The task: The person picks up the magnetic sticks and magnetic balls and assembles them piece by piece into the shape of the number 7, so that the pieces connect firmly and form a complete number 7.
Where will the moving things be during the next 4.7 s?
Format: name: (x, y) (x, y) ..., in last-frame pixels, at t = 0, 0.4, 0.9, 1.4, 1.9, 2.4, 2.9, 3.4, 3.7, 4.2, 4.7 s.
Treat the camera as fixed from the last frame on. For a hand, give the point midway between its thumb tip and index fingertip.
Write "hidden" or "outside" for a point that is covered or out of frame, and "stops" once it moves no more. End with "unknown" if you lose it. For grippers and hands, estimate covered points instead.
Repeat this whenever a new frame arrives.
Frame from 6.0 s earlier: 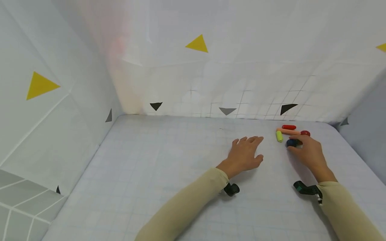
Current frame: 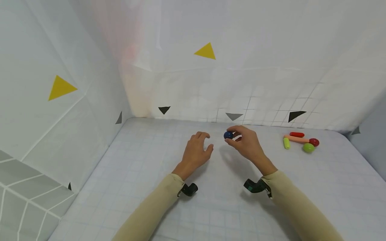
blue magnetic ball: (228, 135) (221, 138) (213, 140) (210, 142) (206, 144) (202, 144) (203, 145) (202, 144) (200, 144) (196, 143) (195, 143)
left hand: (215, 141) (207, 141) (203, 141) (202, 141) (201, 142) (202, 143) (206, 144) (207, 145) (205, 144) (201, 144) (200, 143)
right hand: (230, 136) (224, 138) (216, 140) (212, 142) (208, 144) (205, 143) (207, 144) (212, 144) (219, 145) (225, 146) (234, 146)

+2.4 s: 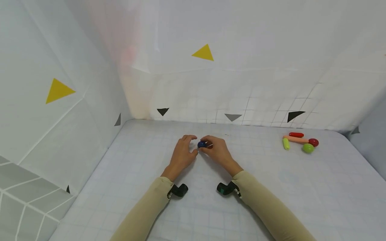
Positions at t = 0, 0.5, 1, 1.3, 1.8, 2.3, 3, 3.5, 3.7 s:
right hand: (204, 145) (206, 145) (212, 146) (218, 146) (224, 147) (233, 147) (252, 140) (261, 136) (265, 135)

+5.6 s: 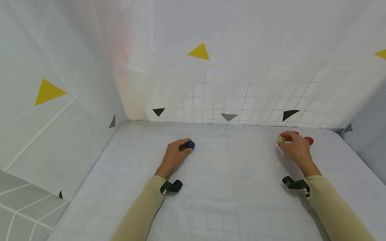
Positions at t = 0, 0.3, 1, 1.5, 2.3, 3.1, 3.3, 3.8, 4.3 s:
yellow-green magnetic stick: (282, 140) (282, 141) (281, 143) (280, 143) (278, 140) (272, 138) (269, 137) (264, 136) (258, 136)
right hand: (283, 139) (284, 141) (284, 142) (283, 142) (282, 140) (276, 138) (274, 137) (268, 136) (262, 136)

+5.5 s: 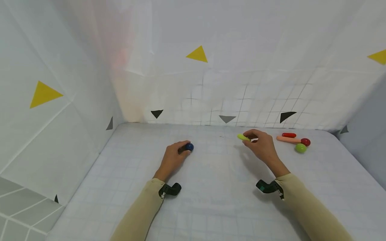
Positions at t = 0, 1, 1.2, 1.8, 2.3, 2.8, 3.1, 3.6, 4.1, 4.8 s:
yellow-green magnetic stick: (244, 138) (234, 139) (232, 140) (223, 142) (217, 144) (214, 145) (212, 146) (208, 146) (205, 147) (204, 147)
right hand: (248, 138) (238, 139) (236, 140) (226, 143) (221, 145) (218, 146) (216, 146) (212, 147) (208, 147) (207, 148)

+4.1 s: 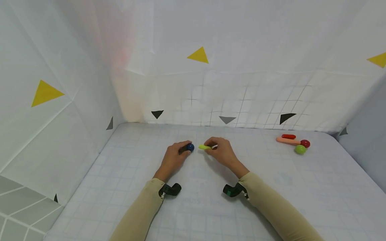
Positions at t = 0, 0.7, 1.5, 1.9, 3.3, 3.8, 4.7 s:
right hand: (208, 148) (207, 149) (204, 149) (205, 150) (218, 143) (221, 143) (227, 140)

